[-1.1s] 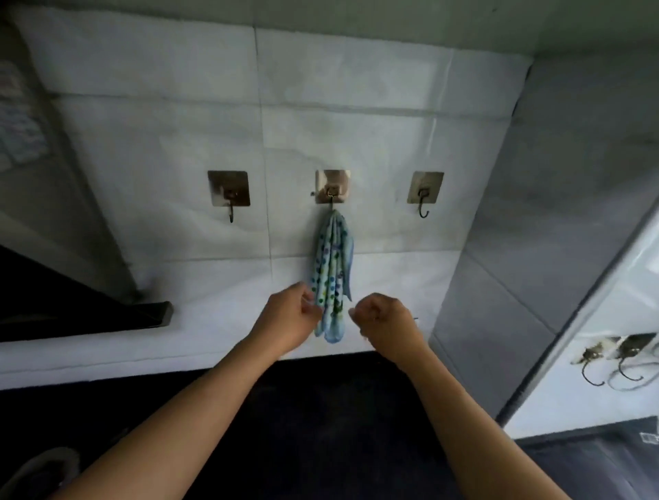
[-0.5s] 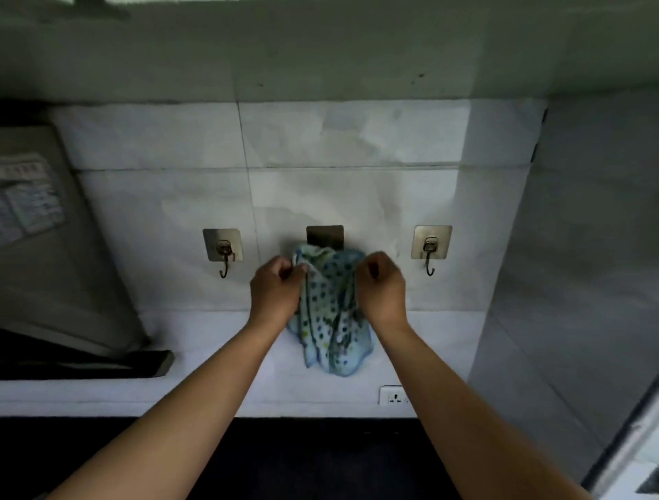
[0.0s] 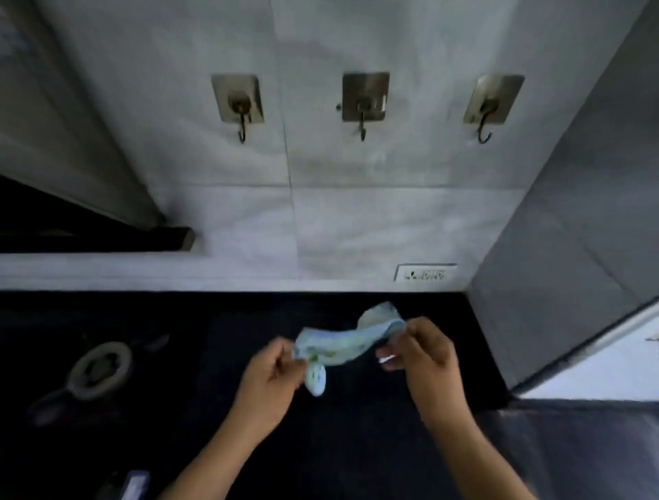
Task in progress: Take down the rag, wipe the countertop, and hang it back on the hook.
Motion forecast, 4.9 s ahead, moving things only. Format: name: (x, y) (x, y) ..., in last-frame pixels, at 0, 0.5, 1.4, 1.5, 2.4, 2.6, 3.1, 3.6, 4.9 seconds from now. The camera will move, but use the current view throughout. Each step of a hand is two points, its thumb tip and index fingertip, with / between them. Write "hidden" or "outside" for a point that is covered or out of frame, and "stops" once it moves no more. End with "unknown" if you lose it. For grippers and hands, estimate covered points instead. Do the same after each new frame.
light blue patterned rag: (345, 343) (334, 410) (362, 429) (262, 451) (222, 473) (342, 391) (335, 473) outside (364, 209)
left hand: (307, 366)/(299, 371) outside/(202, 481) outside/(191, 494) outside/(190, 494) outside outside outside/(195, 491) (363, 462)/(372, 449) (361, 133)/(363, 146)
right hand: (399, 336)/(395, 347) (313, 425)/(347, 384) (336, 477)/(327, 458) outside/(252, 493) outside/(226, 483) (331, 420)/(335, 394) (331, 498)/(334, 457) (370, 444)/(367, 453) (384, 149)/(376, 141)

